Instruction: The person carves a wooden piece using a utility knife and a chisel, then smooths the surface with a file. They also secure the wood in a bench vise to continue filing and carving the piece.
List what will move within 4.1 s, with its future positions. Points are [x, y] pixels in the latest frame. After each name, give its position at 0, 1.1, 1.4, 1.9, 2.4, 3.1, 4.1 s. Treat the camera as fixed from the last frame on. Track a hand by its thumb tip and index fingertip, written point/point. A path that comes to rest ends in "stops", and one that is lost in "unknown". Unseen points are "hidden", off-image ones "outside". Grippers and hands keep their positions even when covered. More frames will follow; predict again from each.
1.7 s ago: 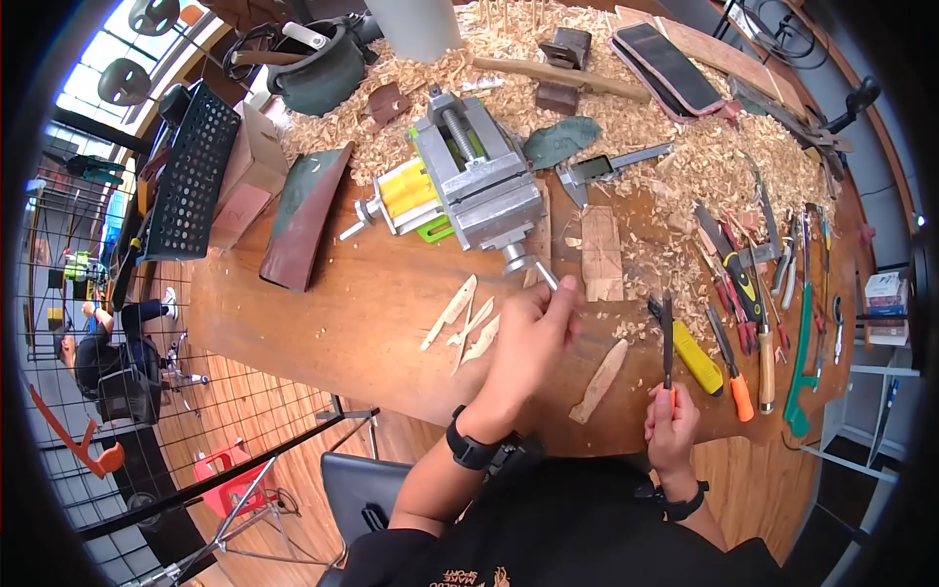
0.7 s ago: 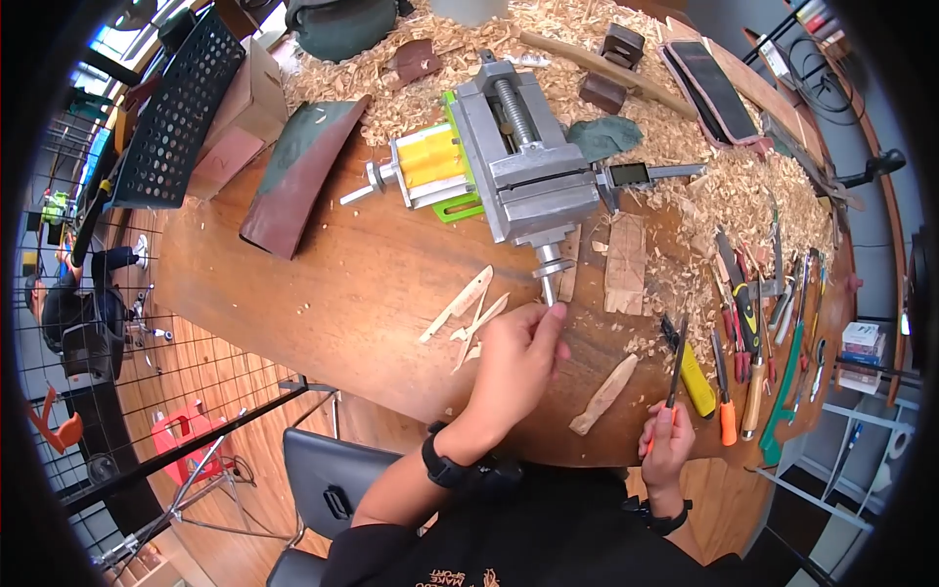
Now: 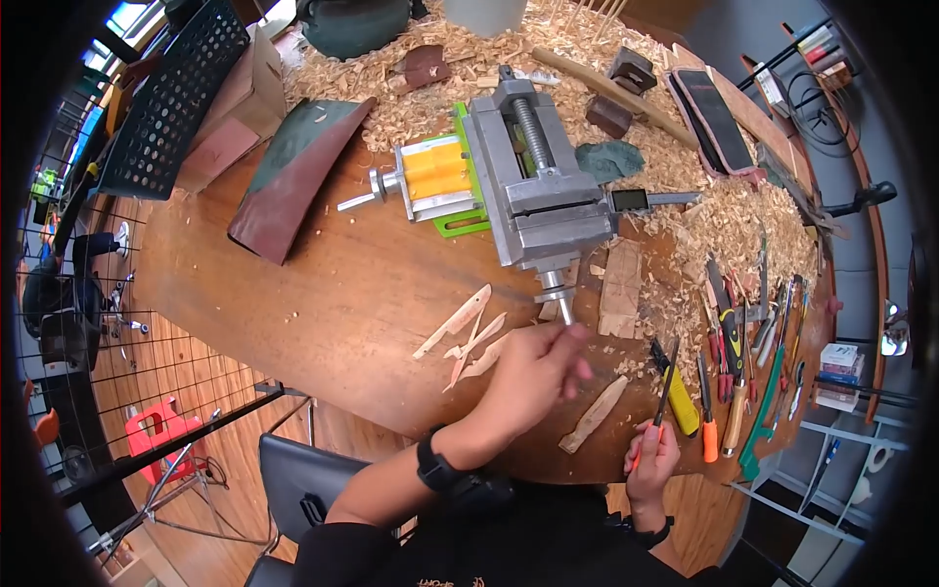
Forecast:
gray and green cross-slide bench vise: [537, 188] [535, 191] [534, 192] [526, 198] stops
left hand: [583, 325]/[593, 342] [546, 342]/[551, 370] [535, 346]/[538, 374] [503, 349]/[505, 378] [510, 349]/[503, 380] [489, 343]/[497, 371] [532, 317]/[502, 349]
right hand: [652, 425]/[638, 431] [651, 425]/[639, 430] [653, 426]/[639, 432] [654, 429]/[641, 431] [641, 443]/[635, 440] stops

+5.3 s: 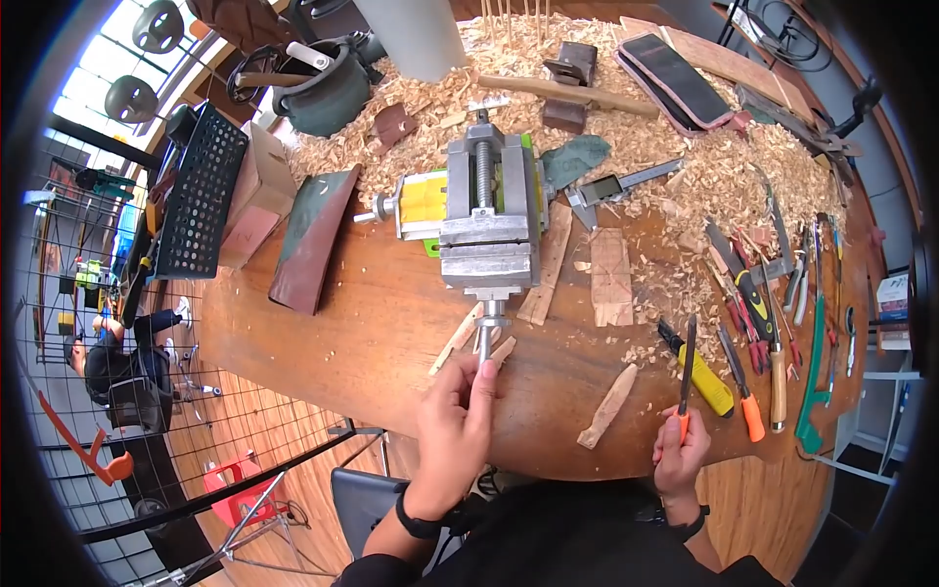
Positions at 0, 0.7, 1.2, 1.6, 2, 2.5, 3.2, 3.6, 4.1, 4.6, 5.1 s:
gray and green cross-slide bench vise: [489, 214] [488, 215] [476, 216] [473, 217] [481, 214] [481, 217] [484, 218] [499, 218] [478, 218] [472, 217] [465, 217]
left hand: [489, 361]/[492, 372] [494, 358]/[485, 366] [493, 349]/[492, 367] [506, 352]/[502, 375] [479, 350]/[490, 374] [477, 346]/[489, 372] [502, 348]/[502, 368] [418, 203]/[420, 224] [486, 110]/[490, 130] [472, 113]/[486, 124] [463, 107]/[471, 116]

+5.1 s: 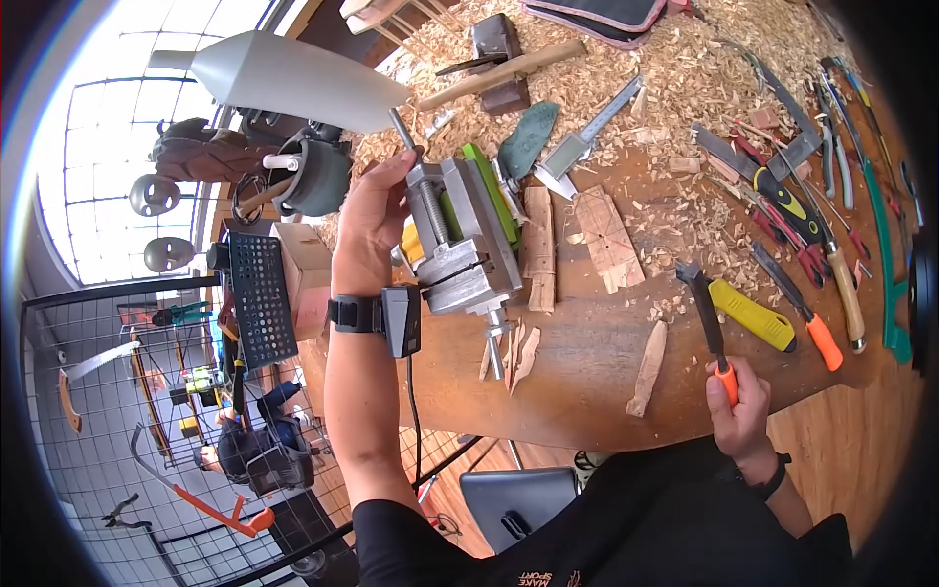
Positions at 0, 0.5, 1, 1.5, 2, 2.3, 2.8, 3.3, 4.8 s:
fish-shaped carved wooden piece: [648, 368] [648, 368] [648, 368] [648, 365] [420, 298] [395, 298] [415, 295] [425, 312] [466, 402]
left hand: [400, 153]/[412, 155] [440, 217]/[406, 228] [493, 280]/[405, 281] [655, 386]/[637, 366] [397, 335]/[395, 313] [371, 321]/[380, 305] [386, 322]/[395, 309] [403, 344]/[407, 328] [425, 376]/[426, 379]

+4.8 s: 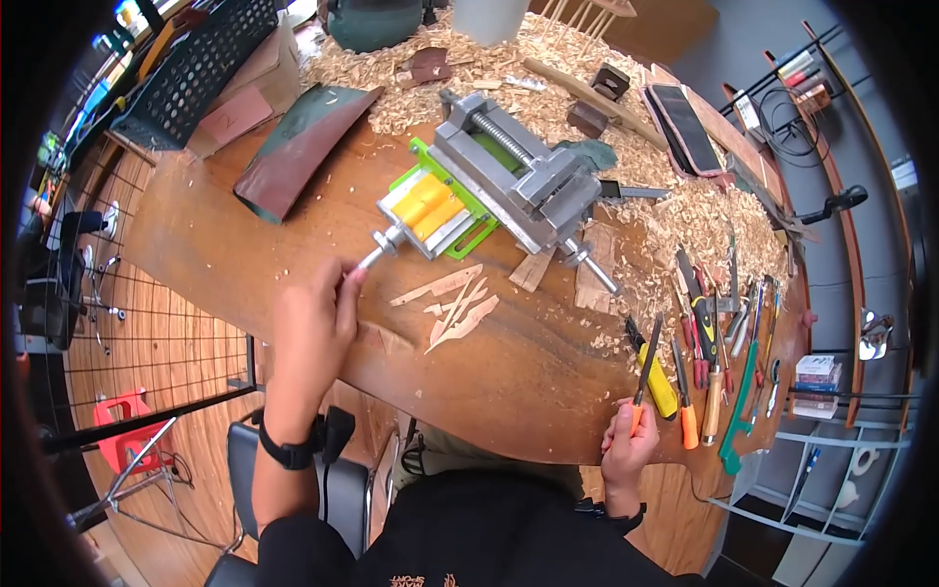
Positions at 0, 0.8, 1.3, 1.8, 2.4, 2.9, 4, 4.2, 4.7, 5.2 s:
gray and green cross-slide bench vise: [509, 182] [502, 184] [501, 181] [500, 185] [493, 180] [494, 180] [449, 205] [436, 209] [427, 212] [442, 201]
orange-handled flat chisel: [643, 382] [643, 385] [643, 383] [643, 384] [641, 385] [641, 384] [625, 401] [622, 407] [624, 406] [628, 398]
fish-shaped carved wooden piece: [373, 336] [391, 361] [396, 373] [395, 373] [398, 392] [401, 393] [409, 380] [394, 374] [400, 387] [395, 387]
left hand: [361, 273]/[352, 280] [384, 296]/[369, 302] [391, 301]/[375, 309] [389, 303]/[376, 310] [401, 310]/[385, 316] [401, 310]/[387, 315] [391, 317]/[386, 319] [376, 304]/[367, 306] [386, 329]/[380, 326] [394, 310]/[380, 319]
right hand: [626, 404]/[617, 407] [626, 404]/[618, 405] [626, 404]/[619, 406] [625, 405]/[618, 409] [625, 407]/[619, 407] [625, 407]/[619, 408] [614, 423]/[617, 416] [611, 428]/[615, 419] [613, 425]/[617, 418] [620, 416]/[621, 410]

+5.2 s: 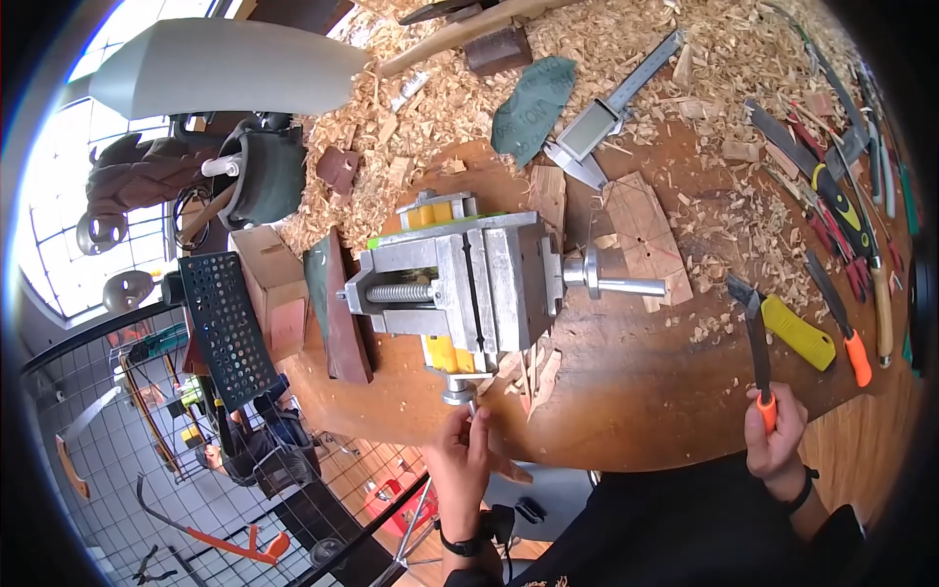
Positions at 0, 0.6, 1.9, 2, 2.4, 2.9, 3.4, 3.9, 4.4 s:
gray and green cross-slide bench vise: [450, 286] [459, 263] [447, 329] [446, 326] [447, 316] [451, 302] [432, 322] [437, 295] [445, 282]
orange-handled flat chisel: [763, 376] [765, 364] [571, 439] [569, 437] [556, 449] [592, 457] [708, 379] [711, 362] [745, 319]
fish-shaped carved wooden piece: [506, 467] [513, 470] [531, 467] [531, 467] [531, 471] [530, 473] [390, 424] [380, 406] [371, 388]
left hand: [474, 411]/[474, 415] [476, 413]/[479, 420] [475, 429]/[481, 418] [475, 429]/[481, 418] [478, 429]/[484, 420] [473, 433]/[479, 418] [338, 349]/[328, 332] [347, 312]/[342, 293] [351, 302]/[348, 284]
right hand: [750, 412]/[757, 393] [747, 401]/[747, 393] [576, 461]/[590, 439] [571, 459]/[588, 434] [564, 469]/[571, 447] [595, 481]/[605, 458] [699, 412]/[706, 394] [697, 399]/[706, 384] [689, 347]/[699, 341]

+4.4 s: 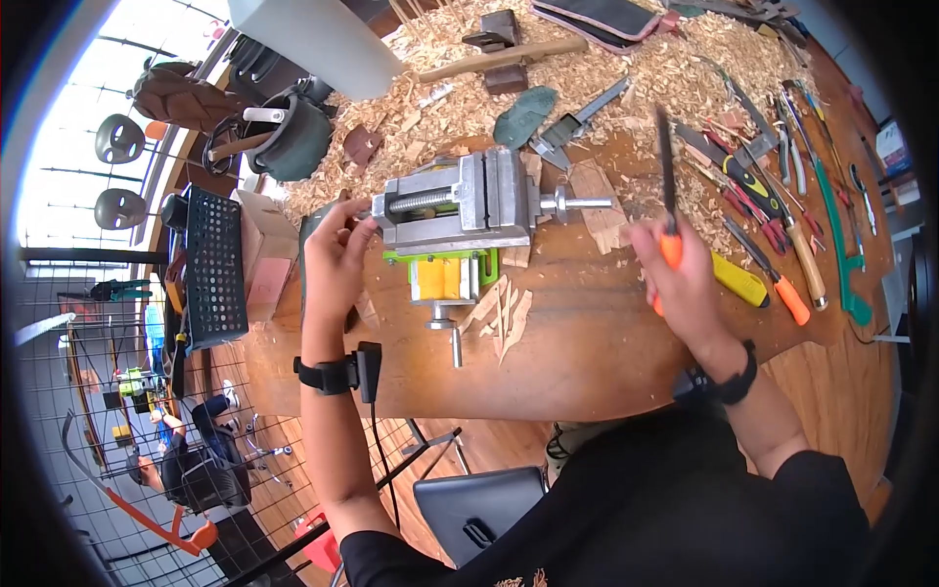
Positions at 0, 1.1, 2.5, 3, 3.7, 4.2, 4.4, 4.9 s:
orange-handled flat chisel: [671, 213] [618, 175] stops
fish-shaped carved wooden piece: [364, 305] [335, 277] [343, 300] [340, 256] [336, 281] [347, 330] [342, 310] [357, 282]
left hand: [369, 220]/[371, 205] [364, 203]/[372, 222] [347, 218]/[354, 240] [342, 176]/[342, 192] [316, 181]/[328, 190] [328, 241]/[336, 251] [310, 204]/[326, 209] [341, 205]/[348, 219]
right hand: [635, 234]/[643, 242] [586, 204]/[598, 211] stops

